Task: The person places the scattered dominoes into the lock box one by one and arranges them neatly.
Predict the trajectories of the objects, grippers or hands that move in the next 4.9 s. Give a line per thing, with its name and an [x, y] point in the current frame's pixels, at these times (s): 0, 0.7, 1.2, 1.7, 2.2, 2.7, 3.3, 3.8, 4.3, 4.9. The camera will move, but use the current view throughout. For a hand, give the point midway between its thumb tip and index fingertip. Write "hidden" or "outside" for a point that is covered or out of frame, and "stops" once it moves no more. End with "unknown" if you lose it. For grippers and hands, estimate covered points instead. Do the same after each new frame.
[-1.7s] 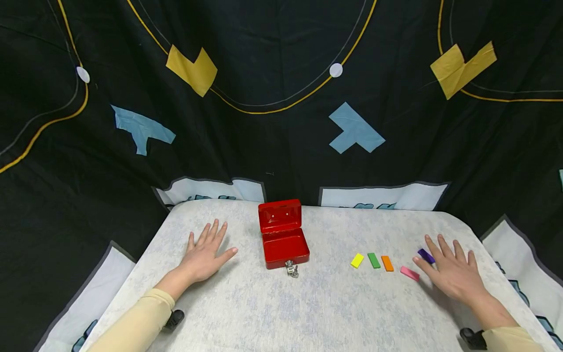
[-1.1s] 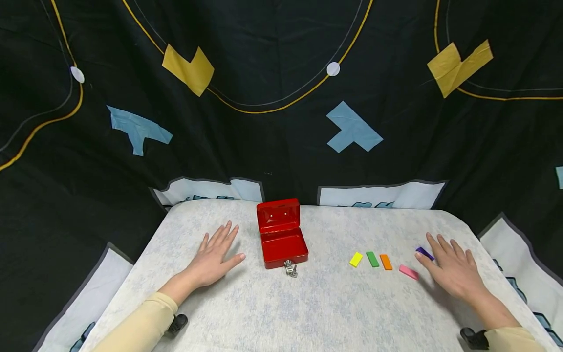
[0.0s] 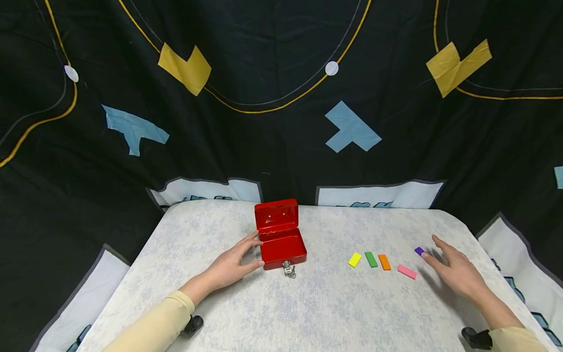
right hand: [420, 243] [424, 251] [419, 251] [417, 253] [414, 255] [419, 256] [413, 256] stops

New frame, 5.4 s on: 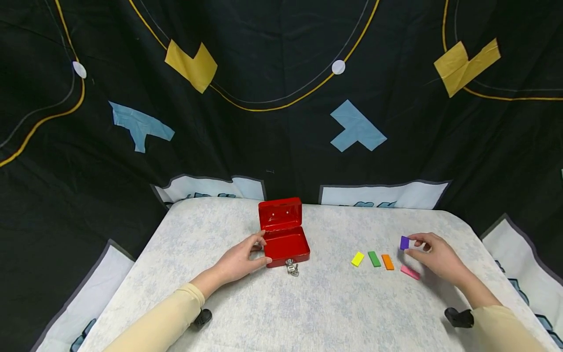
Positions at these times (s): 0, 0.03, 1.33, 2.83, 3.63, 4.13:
purple domino: [405, 242] [401, 241] [311, 242] [272, 247] [269, 250] [269, 251]
right hand: [396, 244] [393, 243] [308, 242] [268, 247] stops

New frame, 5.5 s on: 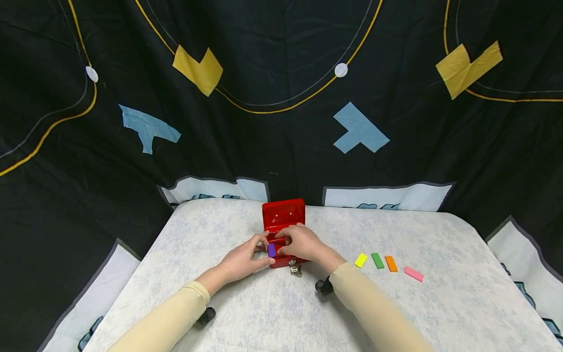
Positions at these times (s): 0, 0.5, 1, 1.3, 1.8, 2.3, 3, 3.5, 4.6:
right hand: [271, 244] [301, 236] [332, 235] [356, 235] [375, 244] [382, 255] [388, 262] [385, 262] [384, 263]

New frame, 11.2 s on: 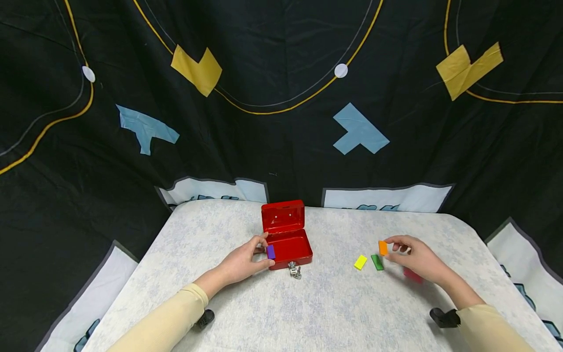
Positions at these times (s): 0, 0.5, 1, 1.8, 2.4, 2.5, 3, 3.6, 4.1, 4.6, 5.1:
orange domino: [383, 248] [372, 247] [364, 246] [353, 245] [343, 244] [341, 244] [329, 244] [317, 244] [308, 243] [300, 243] [294, 244]
right hand: [377, 248] [366, 246] [357, 246] [347, 245] [337, 245] [336, 245] [325, 244] [313, 243] [305, 243] [296, 242] [290, 242]

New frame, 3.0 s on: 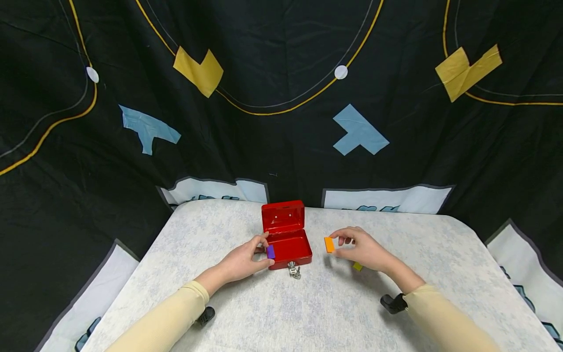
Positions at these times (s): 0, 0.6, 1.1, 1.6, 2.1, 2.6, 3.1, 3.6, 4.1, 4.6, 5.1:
orange domino: [329, 244] [316, 244] [308, 243] [300, 243] [293, 244] [287, 243] [281, 244] [279, 245] [278, 247] stops
right hand: [324, 244] [312, 243] [304, 243] [296, 242] [290, 242] [283, 243] [278, 243] [275, 245] stops

